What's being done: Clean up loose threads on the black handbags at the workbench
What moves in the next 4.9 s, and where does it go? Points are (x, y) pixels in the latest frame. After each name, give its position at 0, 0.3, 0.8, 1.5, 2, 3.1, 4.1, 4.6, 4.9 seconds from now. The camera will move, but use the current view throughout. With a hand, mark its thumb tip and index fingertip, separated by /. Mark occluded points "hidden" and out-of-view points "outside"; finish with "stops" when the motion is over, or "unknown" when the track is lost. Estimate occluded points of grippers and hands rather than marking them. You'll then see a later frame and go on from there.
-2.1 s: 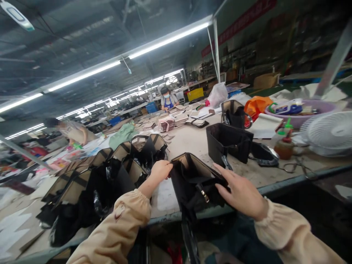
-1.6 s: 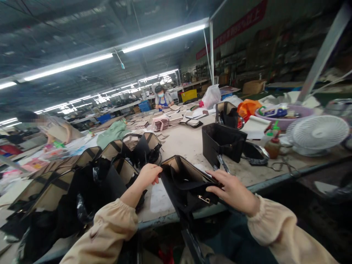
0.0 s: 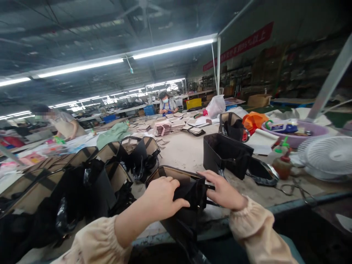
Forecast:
black handbag: (179, 204) (181, 202) (178, 198) (174, 196) (175, 195) (172, 196) (171, 198) (172, 210) (174, 210)
left hand: (188, 203)/(178, 190) (185, 188)/(179, 190) (179, 179)/(178, 181) (176, 172)/(172, 176) (176, 170)/(173, 174) (173, 172)/(169, 177) (170, 169)/(166, 173) (173, 178)/(170, 181) (176, 175)/(173, 178)
right hand: (210, 189)/(197, 178) (199, 188)/(195, 174) (193, 181)/(190, 176) (190, 171)/(191, 175) (191, 169)/(193, 173) (186, 171)/(186, 174) (186, 171)/(188, 175) (189, 187)/(192, 192) (192, 185)/(195, 190)

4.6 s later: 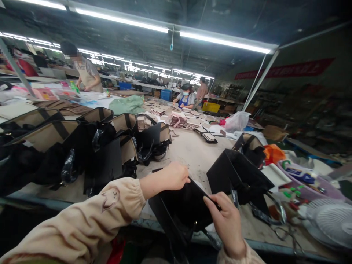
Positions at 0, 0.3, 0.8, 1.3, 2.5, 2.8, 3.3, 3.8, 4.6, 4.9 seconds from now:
right hand: (207, 197)/(206, 202) (209, 196)/(209, 201) (207, 197)/(207, 197) (200, 188)/(205, 200) (194, 184)/(196, 192) (199, 183)/(201, 190) (198, 183)/(200, 191) (197, 183)/(199, 191) (197, 180)/(200, 190) (189, 182)/(196, 186)

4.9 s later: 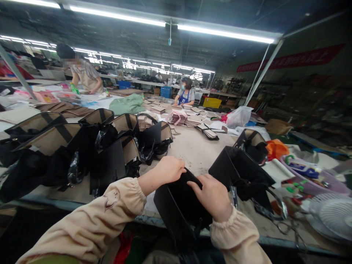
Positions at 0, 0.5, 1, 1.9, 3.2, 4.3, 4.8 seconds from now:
black handbag: (181, 205) (180, 207) (182, 207) (181, 208) (183, 213) (183, 213) (184, 210)
left hand: (186, 170)/(180, 171) (186, 170)/(180, 171) (186, 170)/(180, 170) (184, 169)/(179, 170) (181, 169)/(177, 170) (178, 169)/(177, 170) (175, 174)/(178, 158)
right hand: (191, 182)/(198, 185) (192, 176)/(197, 184) (197, 183)/(202, 190) (189, 172)/(192, 180) (185, 176)/(194, 185) (183, 170)/(187, 177) (188, 169)/(189, 173)

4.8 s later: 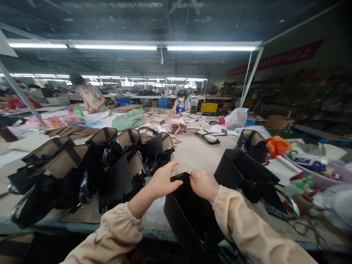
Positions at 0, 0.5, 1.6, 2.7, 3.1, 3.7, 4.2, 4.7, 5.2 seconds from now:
black handbag: (193, 219) (199, 224) (201, 226) (203, 226) stops
left hand: (180, 184)/(181, 167) (182, 178)/(191, 172) (191, 177)/(190, 178) stops
right hand: (192, 177)/(193, 180) (204, 182)/(204, 186) (205, 181)/(205, 186) (198, 179)/(200, 183) (199, 177)/(203, 185) (199, 178)/(199, 182) (199, 176)/(202, 183) (200, 178)/(199, 181) (200, 176)/(203, 183)

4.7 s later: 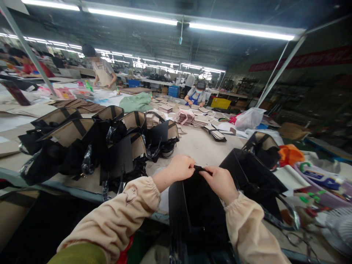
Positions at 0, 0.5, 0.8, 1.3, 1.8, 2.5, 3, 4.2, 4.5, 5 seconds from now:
right hand: (203, 171)/(201, 174) (202, 169)/(205, 177) (203, 169)/(205, 177) (199, 168)/(196, 167) (199, 167)/(199, 170) (200, 168)/(200, 170) (201, 167)/(199, 169) (198, 165)/(199, 170) (203, 163)/(201, 171) (199, 164)/(197, 167)

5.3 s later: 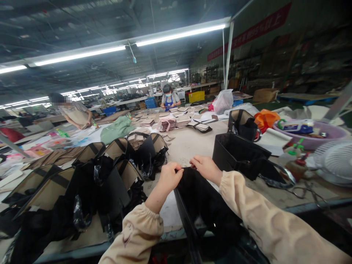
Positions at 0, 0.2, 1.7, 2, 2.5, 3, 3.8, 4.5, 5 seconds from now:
black handbag: (208, 219) (207, 218) (203, 215) (203, 216) (205, 215) (205, 216) (196, 216) stops
left hand: (181, 170)/(182, 172) (181, 170)/(182, 172) (178, 171)/(179, 174) (178, 172)/(179, 174) (179, 171)/(179, 174) (179, 172)/(179, 174) (172, 180)/(170, 170) (173, 175)/(174, 174) (174, 173)/(175, 171)
right hand: (192, 159)/(191, 166) (188, 166)/(187, 166) (182, 166)/(180, 168) (183, 167)/(182, 170) (191, 157)/(195, 165) (198, 163)/(195, 159) (181, 168)/(185, 173) stops

